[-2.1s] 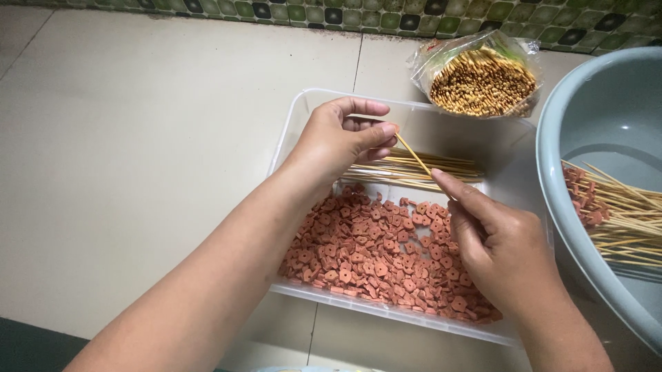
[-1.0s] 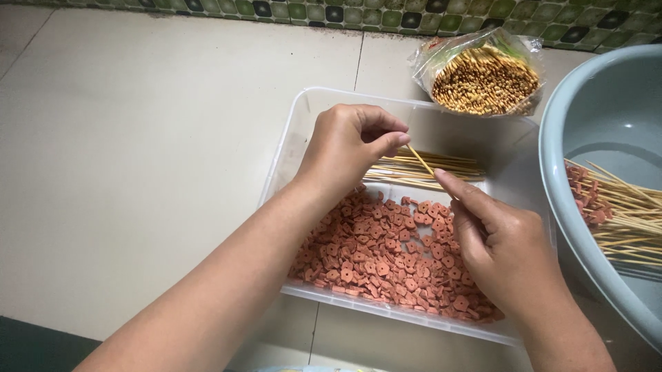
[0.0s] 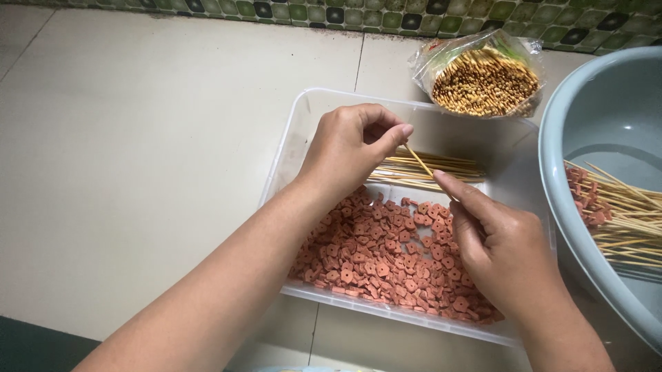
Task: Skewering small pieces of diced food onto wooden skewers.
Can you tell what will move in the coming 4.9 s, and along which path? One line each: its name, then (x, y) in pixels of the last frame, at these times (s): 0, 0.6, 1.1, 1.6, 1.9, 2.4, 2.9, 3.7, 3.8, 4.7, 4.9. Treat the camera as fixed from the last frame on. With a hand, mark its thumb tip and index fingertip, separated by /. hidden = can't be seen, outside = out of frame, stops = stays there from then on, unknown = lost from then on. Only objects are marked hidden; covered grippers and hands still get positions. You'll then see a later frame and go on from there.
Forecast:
wooden skewer: (425, 168) (424, 170) (424, 172) (428, 178) (433, 190) (416, 161) hidden hidden hidden hidden hidden
left hand: (410, 129)/(406, 136) (407, 124)/(403, 134) (409, 128)/(403, 137) (438, 173)/(433, 157) (429, 189)/(430, 183) (369, 183)/(397, 162) (386, 164)/(396, 146) (441, 80)/(438, 68) (432, 67)/(437, 65) (582, 124)/(581, 85) (435, 85)/(440, 99)
right hand: (463, 218)/(438, 177) (460, 218)/(438, 180) (459, 219)/(438, 182) (455, 219)/(435, 182) (454, 221)/(437, 189) (462, 207)/(457, 161) (460, 208)/(452, 167) (459, 210)/(449, 173) (459, 210)/(449, 173) (485, 212)/(489, 186) (467, 203)/(464, 168)

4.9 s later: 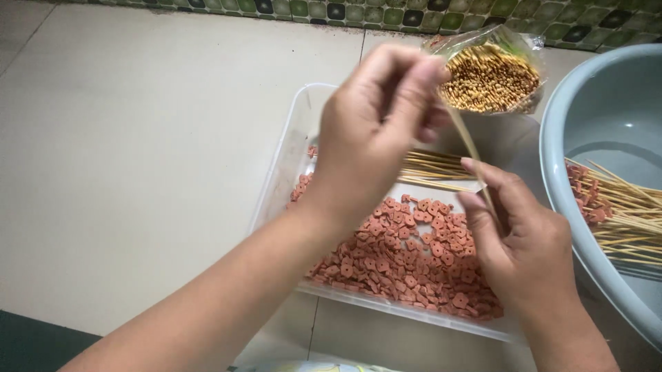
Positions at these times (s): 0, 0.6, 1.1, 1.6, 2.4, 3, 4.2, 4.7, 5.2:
wooden skewer: (471, 150) (429, 154) (424, 160) (422, 160) (422, 159) (422, 160) (425, 160) (424, 160) (431, 158)
left hand: (437, 78)/(442, 93) (429, 264)/(418, 237) (407, 279)/(414, 259) (402, 268)/(414, 274) (406, 264)/(422, 265) (426, 219)/(435, 222) (422, 160)/(429, 151) (419, 148)/(422, 138) (400, 117)/(404, 104)
right hand: (467, 200)/(465, 165) (462, 199)/(454, 174) (459, 201)/(450, 175) (458, 202)/(450, 177) (457, 202)/(449, 177) (458, 202)/(448, 178) (460, 202)/(449, 176) (459, 203)/(450, 176) (463, 204)/(452, 168)

